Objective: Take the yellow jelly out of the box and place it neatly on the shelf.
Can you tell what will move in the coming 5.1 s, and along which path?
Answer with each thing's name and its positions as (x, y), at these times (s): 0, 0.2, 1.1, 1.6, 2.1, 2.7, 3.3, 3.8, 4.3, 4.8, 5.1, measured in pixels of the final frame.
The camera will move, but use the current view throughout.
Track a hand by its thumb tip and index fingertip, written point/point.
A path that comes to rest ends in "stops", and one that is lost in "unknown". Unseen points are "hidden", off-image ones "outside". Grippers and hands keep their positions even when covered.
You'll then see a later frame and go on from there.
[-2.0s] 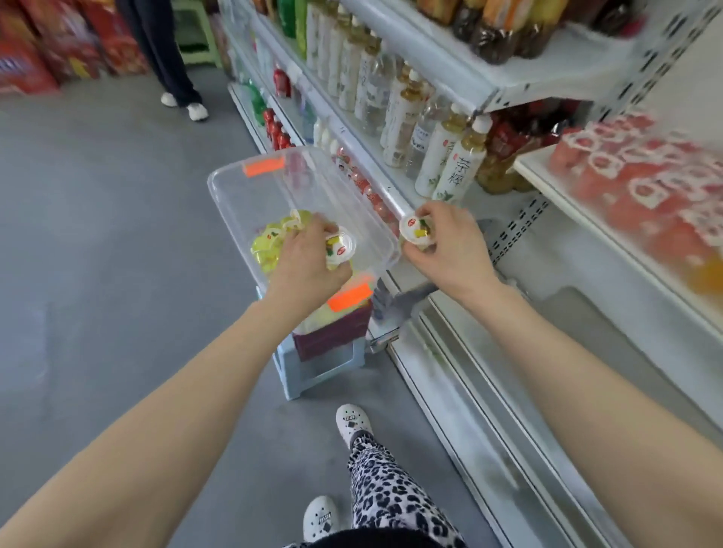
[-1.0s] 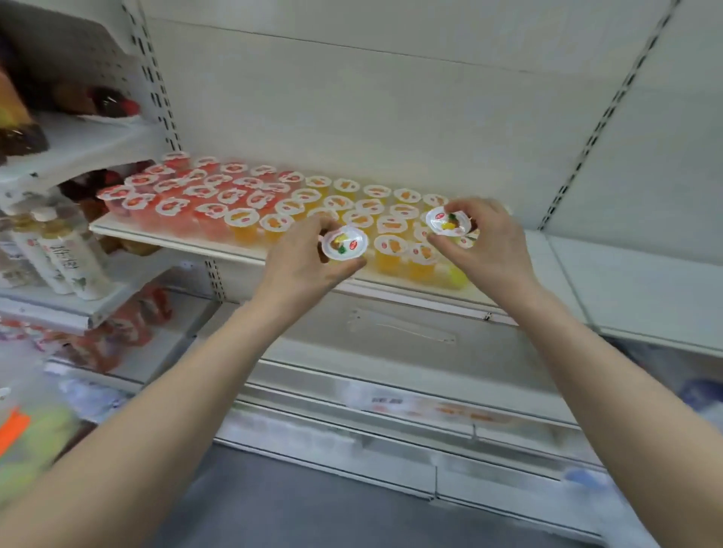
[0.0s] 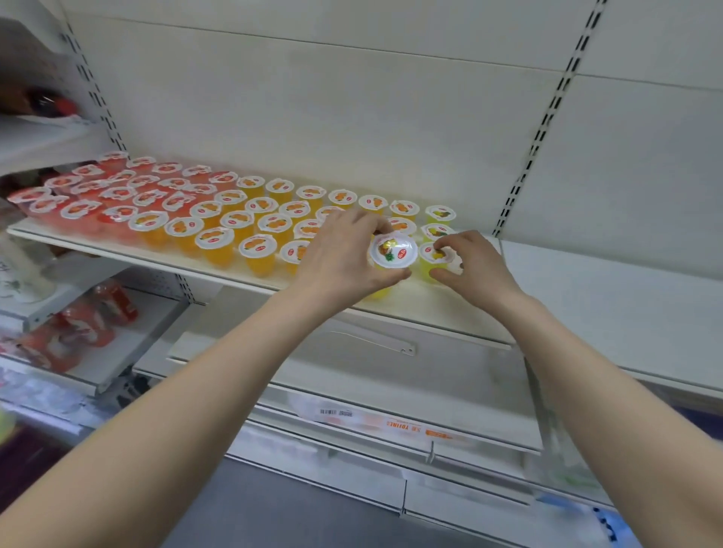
green jelly cup: (393, 252) (426, 273) (423, 284) stops
left hand: (407, 273)/(389, 231) (438, 290)/(419, 251) (359, 251)/(351, 227) (92, 270)/(85, 237) outside outside outside outside outside outside outside
right hand: (432, 274)/(435, 251) (454, 262)/(455, 238) (408, 237)/(410, 211) (172, 259)/(179, 224) outside outside outside outside outside outside outside

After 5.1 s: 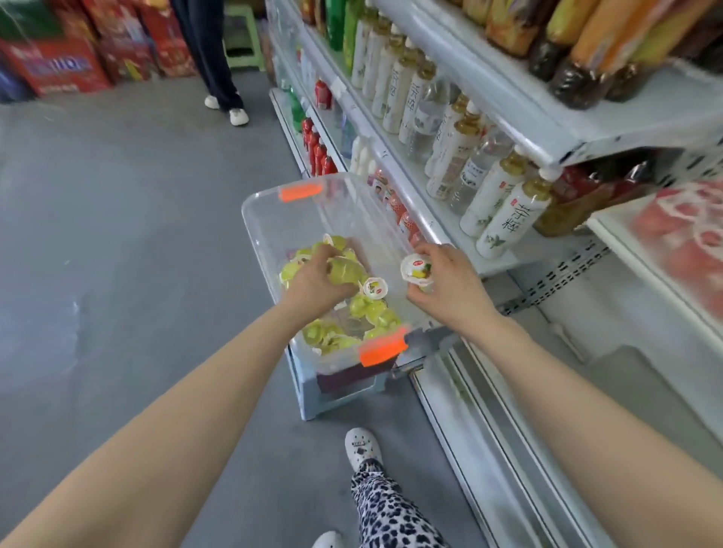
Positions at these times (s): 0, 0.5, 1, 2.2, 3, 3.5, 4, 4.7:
green jelly cup: (417, 270) (689, 411) outside hidden hidden hidden hidden hidden
green jelly cup: (345, 271) (511, 356) outside hidden hidden hidden hidden hidden
left hand: (357, 287)/(342, 258) (525, 397)/(525, 334) outside unknown
right hand: (409, 289)/(418, 257) (654, 421)/(682, 371) outside outside unknown

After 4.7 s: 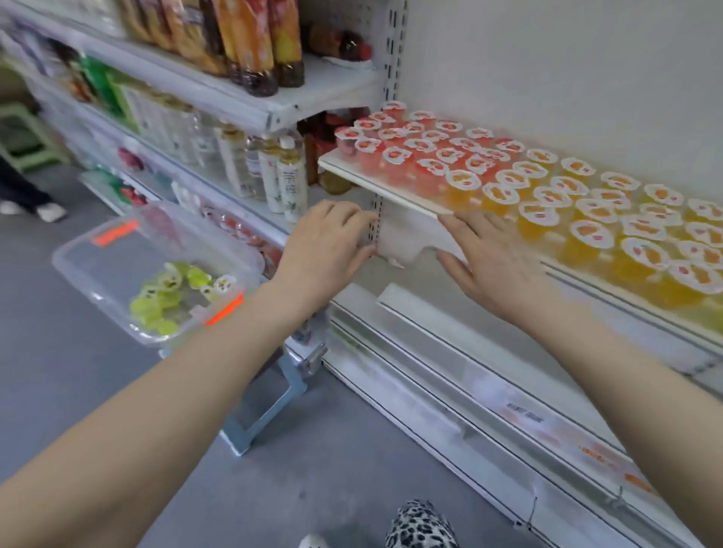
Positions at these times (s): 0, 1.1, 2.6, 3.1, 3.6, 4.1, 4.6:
green jelly cup: hidden hidden (199, 250) (217, 239) (336, 234) (593, 227) outside
green jelly cup: hidden hidden (196, 295) (173, 275) (252, 243) (481, 212) outside
left hand: (369, 249)/(367, 218) (150, 295)/(144, 285) (200, 303)/(180, 291) (184, 285)/(162, 265) (268, 260)/(249, 225) (498, 241)/(479, 186) outside
right hand: (446, 255)/(452, 220) (223, 275)/(213, 275) (202, 253)/(191, 242) (221, 249)/(211, 229) (331, 250)/(334, 222) (579, 245)/(592, 211) outside

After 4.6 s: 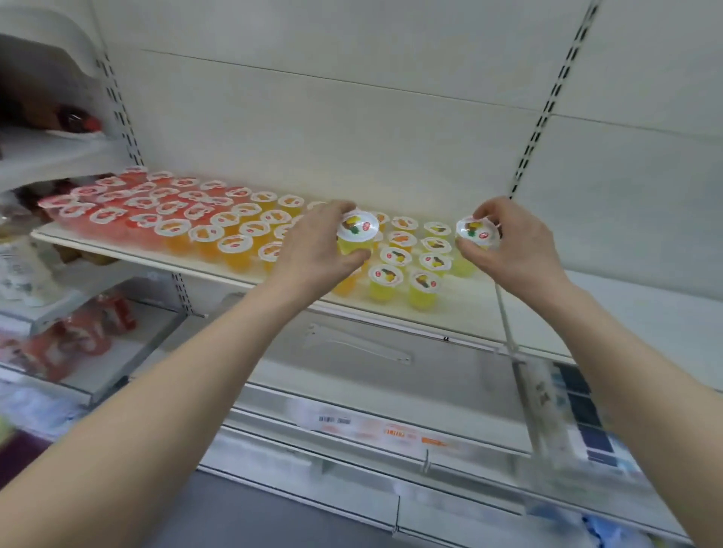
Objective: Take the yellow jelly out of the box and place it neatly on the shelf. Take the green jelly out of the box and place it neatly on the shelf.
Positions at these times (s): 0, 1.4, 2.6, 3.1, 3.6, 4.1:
green jelly cup: (477, 233) (479, 271) hidden hidden hidden hidden
green jelly cup: (357, 229) (467, 290) hidden hidden hidden hidden
left hand: (368, 251)/(353, 206) (482, 311)/(457, 275) (293, 266)/(281, 227) outside outside outside
right hand: (459, 242)/(476, 222) (504, 274)/(502, 254) (354, 249)/(353, 220) (86, 305)/(82, 271) outside outside

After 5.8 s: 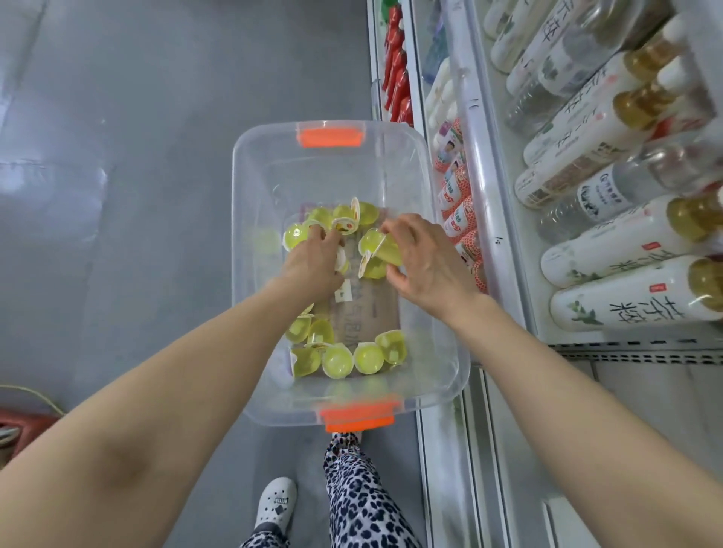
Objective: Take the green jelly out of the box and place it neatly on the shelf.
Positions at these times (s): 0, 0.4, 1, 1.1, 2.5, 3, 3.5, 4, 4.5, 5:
green jelly cup: (385, 250) (404, 307) outside outside hidden hidden hidden hidden hidden hidden
green jelly cup: (338, 259) (318, 287) outside outside hidden hidden hidden hidden hidden hidden
left hand: (338, 273)/(337, 241) (314, 314)/(324, 267) outside outside unknown
right hand: (391, 267)/(389, 233) (393, 330)/(405, 292) outside outside unknown

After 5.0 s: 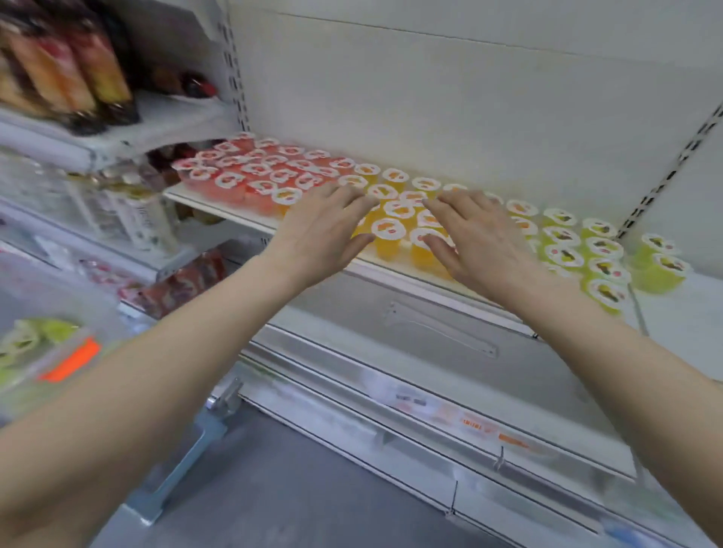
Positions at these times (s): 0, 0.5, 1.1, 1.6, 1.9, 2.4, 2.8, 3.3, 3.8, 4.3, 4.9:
green jelly cup: hidden hidden (63, 333) (121, 355) (110, 356) (70, 337) (68, 330) (66, 280) (162, 276) (435, 326) outside
green jelly cup: hidden hidden hidden (10, 372) (10, 372) (13, 355) (15, 341) (18, 324) (87, 275) (333, 293) (615, 274)
left hand: (370, 236)/(368, 201) (103, 317)/(99, 290) outside outside outside (41, 382)/(56, 372) (46, 386)/(60, 375) (2, 300)/(25, 320) (81, 296)/(88, 275) (332, 321)/(335, 295) (634, 303)/(614, 280)
right hand: (431, 236)/(433, 202) (173, 307)/(170, 273) (58, 321)/(43, 313) (106, 357)/(106, 364) (112, 356)/(96, 365) (72, 334)/(59, 325) (65, 336)/(52, 319) (50, 292)/(60, 268) (135, 282)/(161, 263) (402, 333)/(433, 314) (719, 345)/outside

